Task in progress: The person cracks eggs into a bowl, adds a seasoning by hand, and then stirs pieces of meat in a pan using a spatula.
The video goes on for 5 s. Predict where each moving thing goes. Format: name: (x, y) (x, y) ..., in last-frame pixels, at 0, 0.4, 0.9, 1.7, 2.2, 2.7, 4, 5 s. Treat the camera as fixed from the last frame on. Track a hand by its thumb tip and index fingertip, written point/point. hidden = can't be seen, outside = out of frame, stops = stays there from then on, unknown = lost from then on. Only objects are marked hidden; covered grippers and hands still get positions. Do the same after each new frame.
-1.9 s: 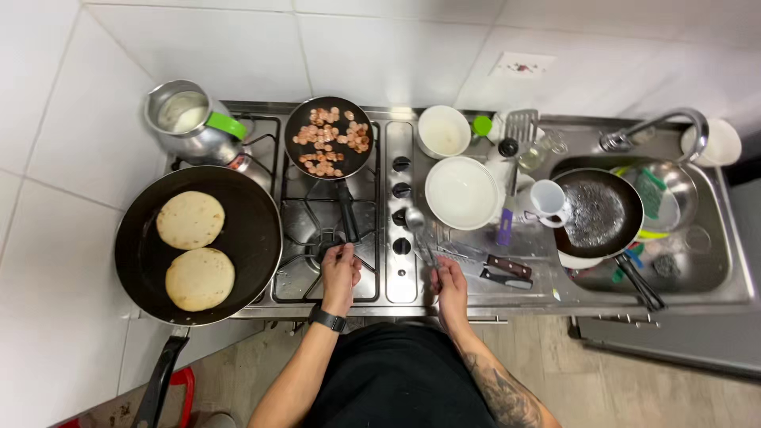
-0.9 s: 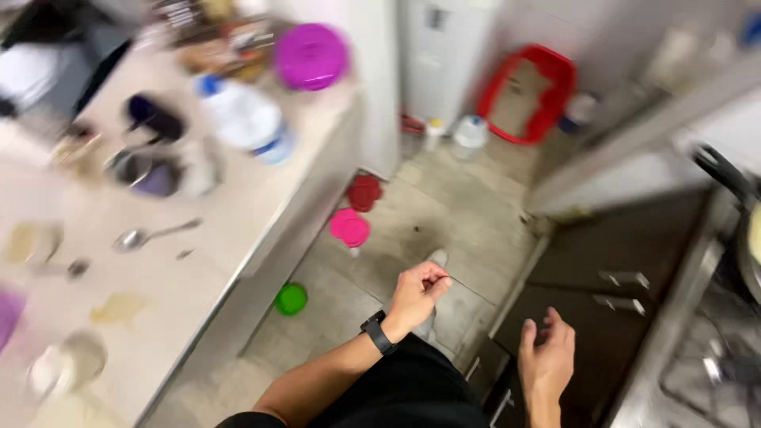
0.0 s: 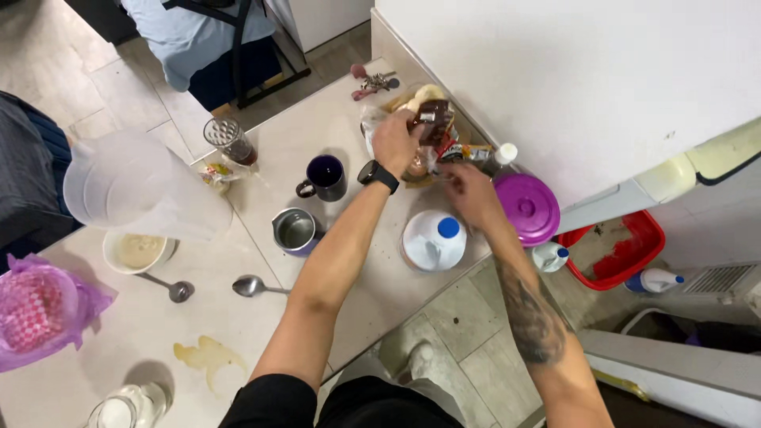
dark brown packet: (432, 120) (377, 196) (378, 209) (379, 215) stops
small clear bag of brown food: (416, 163) (411, 147) (420, 139) (418, 190) (401, 198) (392, 200) (388, 205) (388, 205)
round green-brown fruit: hidden hidden hidden hidden hidden (380, 107) (379, 126) (365, 284)
left hand: (422, 125)/(412, 118) (366, 209)/(360, 208) (371, 223)/(366, 223) (394, 123)/(395, 116) (388, 130)/(400, 114) (392, 121)/(386, 88) (376, 140)/(382, 116) (376, 294)/(358, 273)
right hand: (442, 184)/(438, 169) (430, 172)/(430, 161) (430, 121)/(432, 118) (437, 181)/(435, 177) (415, 186)/(414, 182) (408, 205)/(409, 201) (399, 159)/(382, 147) (386, 150)/(382, 149)

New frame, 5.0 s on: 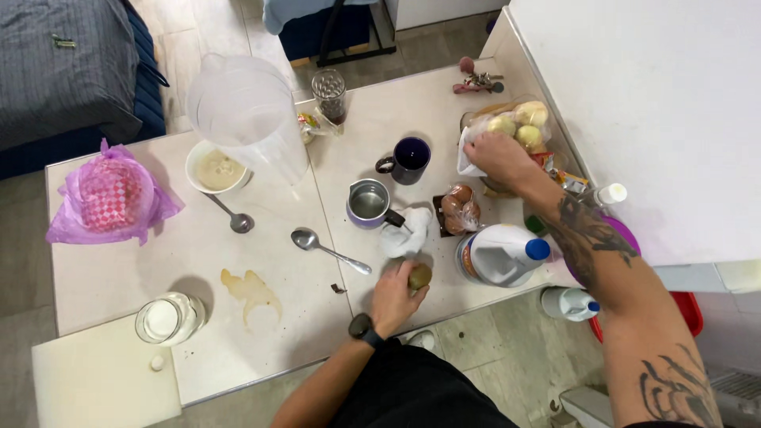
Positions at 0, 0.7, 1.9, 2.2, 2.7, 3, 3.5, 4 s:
thin white plastic egg bag: (473, 155) (473, 155) (485, 141) (491, 138) (507, 124) (537, 115) (682, 266) outside
clear bag of onions: (520, 124) (520, 124) (535, 121) (536, 117) (527, 110) (519, 112) (508, 121) (508, 121)
left hand: (428, 289)/(417, 264) (412, 229)/(408, 224) (512, 126)/(543, 101) (514, 125)/(542, 98) (505, 123)/(531, 94) (490, 142)/(510, 105) (505, 132)/(508, 97) (722, 403)/(750, 389)
right hand: (477, 154)/(473, 151) (421, 255)/(440, 237) (467, 162)/(473, 152) (473, 141)/(476, 149) (545, 121)/(531, 124) (599, 111)/(581, 117) outside/(751, 286) outside

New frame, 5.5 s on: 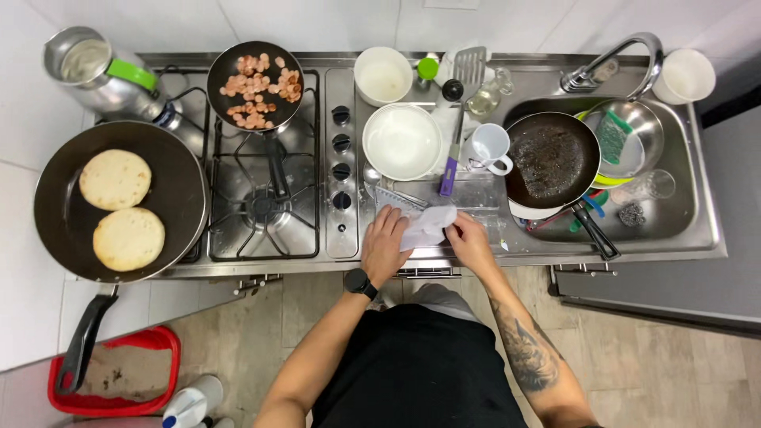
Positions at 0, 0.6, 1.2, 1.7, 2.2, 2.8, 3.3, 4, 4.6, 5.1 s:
brown egg: hidden hidden (440, 235) hidden hidden (512, 198) (470, 174) (416, 142) (407, 145) (408, 148)
left hand: (410, 251)/(407, 219) (403, 244)/(399, 216) (408, 245)/(400, 218) (428, 250)/(419, 211) (440, 237)/(436, 216) (438, 205)/(433, 189) (416, 206)/(407, 193) (422, 149)/(421, 132) (412, 154)/(405, 138) (404, 155)/(406, 139)
right hand: (447, 226)/(437, 217) (425, 243)/(425, 220) (441, 230)/(437, 222) (527, 214)/(534, 219) (530, 225)/(540, 218) (532, 189)/(508, 181) unknown

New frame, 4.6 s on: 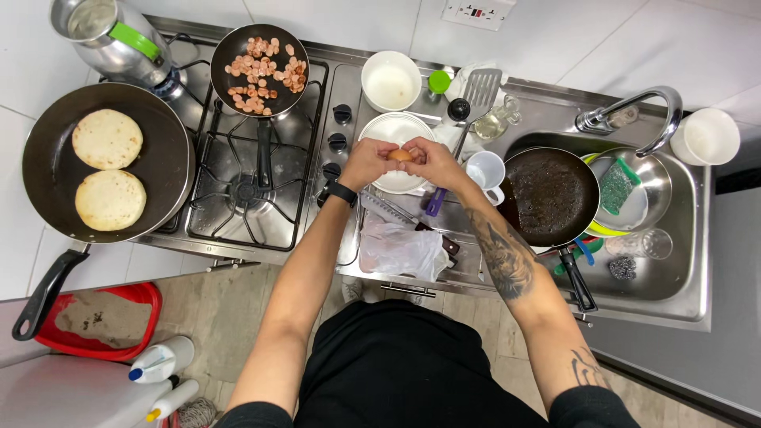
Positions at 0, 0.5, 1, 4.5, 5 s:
brown egg: (401, 155) (402, 157) hidden (474, 238) (474, 238)
left hand: (403, 164)/(401, 146) (397, 164)/(402, 147) (390, 165)/(391, 159) (384, 327)/(389, 337) (372, 273)/(359, 260)
right hand: (401, 168)/(402, 150) (411, 169)/(406, 149) (419, 158)/(419, 148) (540, 296)/(533, 294) (401, 252)/(402, 227)

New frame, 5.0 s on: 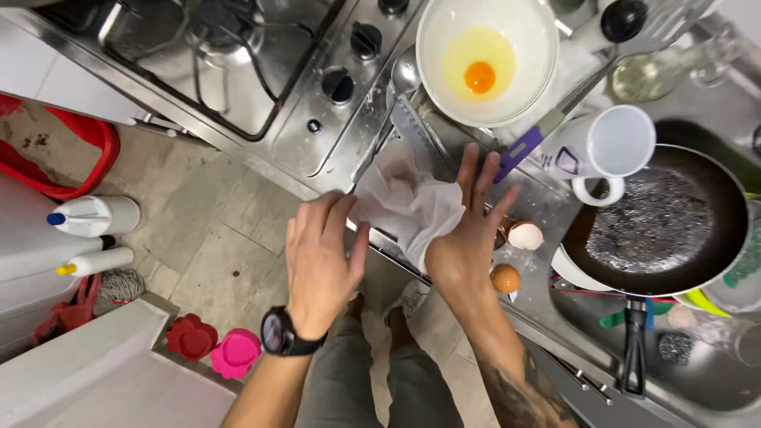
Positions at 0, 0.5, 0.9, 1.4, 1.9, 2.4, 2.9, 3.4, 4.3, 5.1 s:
thin white plastic egg bag: (407, 204) (415, 215) (411, 203) (428, 190) (436, 159) (447, 156) (455, 149) (477, 158) (475, 154) (482, 165)
brown egg: hidden (516, 205) (460, 139) (486, 136) stops
left hand: (366, 226)/(354, 197) (375, 236)/(354, 189) (369, 224)/(357, 188) (405, 207)/(380, 190) (388, 175)/(391, 139) (415, 148)/(417, 142) (421, 162)/(411, 170) (468, 117)/(456, 124) (430, 132)/(441, 114) (420, 132)/(423, 131)
right hand: (420, 212)/(437, 175) (491, 217)/(535, 193) (451, 162)/(470, 126) (398, 249)/(419, 206) (441, 175)/(441, 169) (474, 139)/(477, 129) (492, 132)/(496, 128) (474, 140)/(498, 101) (534, 130)/(535, 126) (568, 175)/(565, 162)

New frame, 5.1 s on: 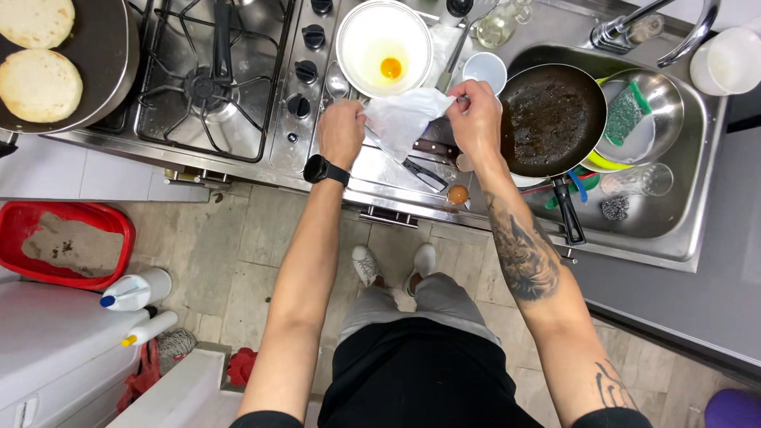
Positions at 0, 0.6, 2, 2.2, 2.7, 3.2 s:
thin white plastic egg bag: (404, 119) (391, 89) (238, 397) outside outside outside
left hand: (361, 114)/(362, 114) (357, 79)/(364, 66) (325, 358)/(320, 356) outside outside outside
right hand: (455, 105)/(449, 98) (427, 84)/(426, 78) (257, 385)/(247, 389) outside outside outside

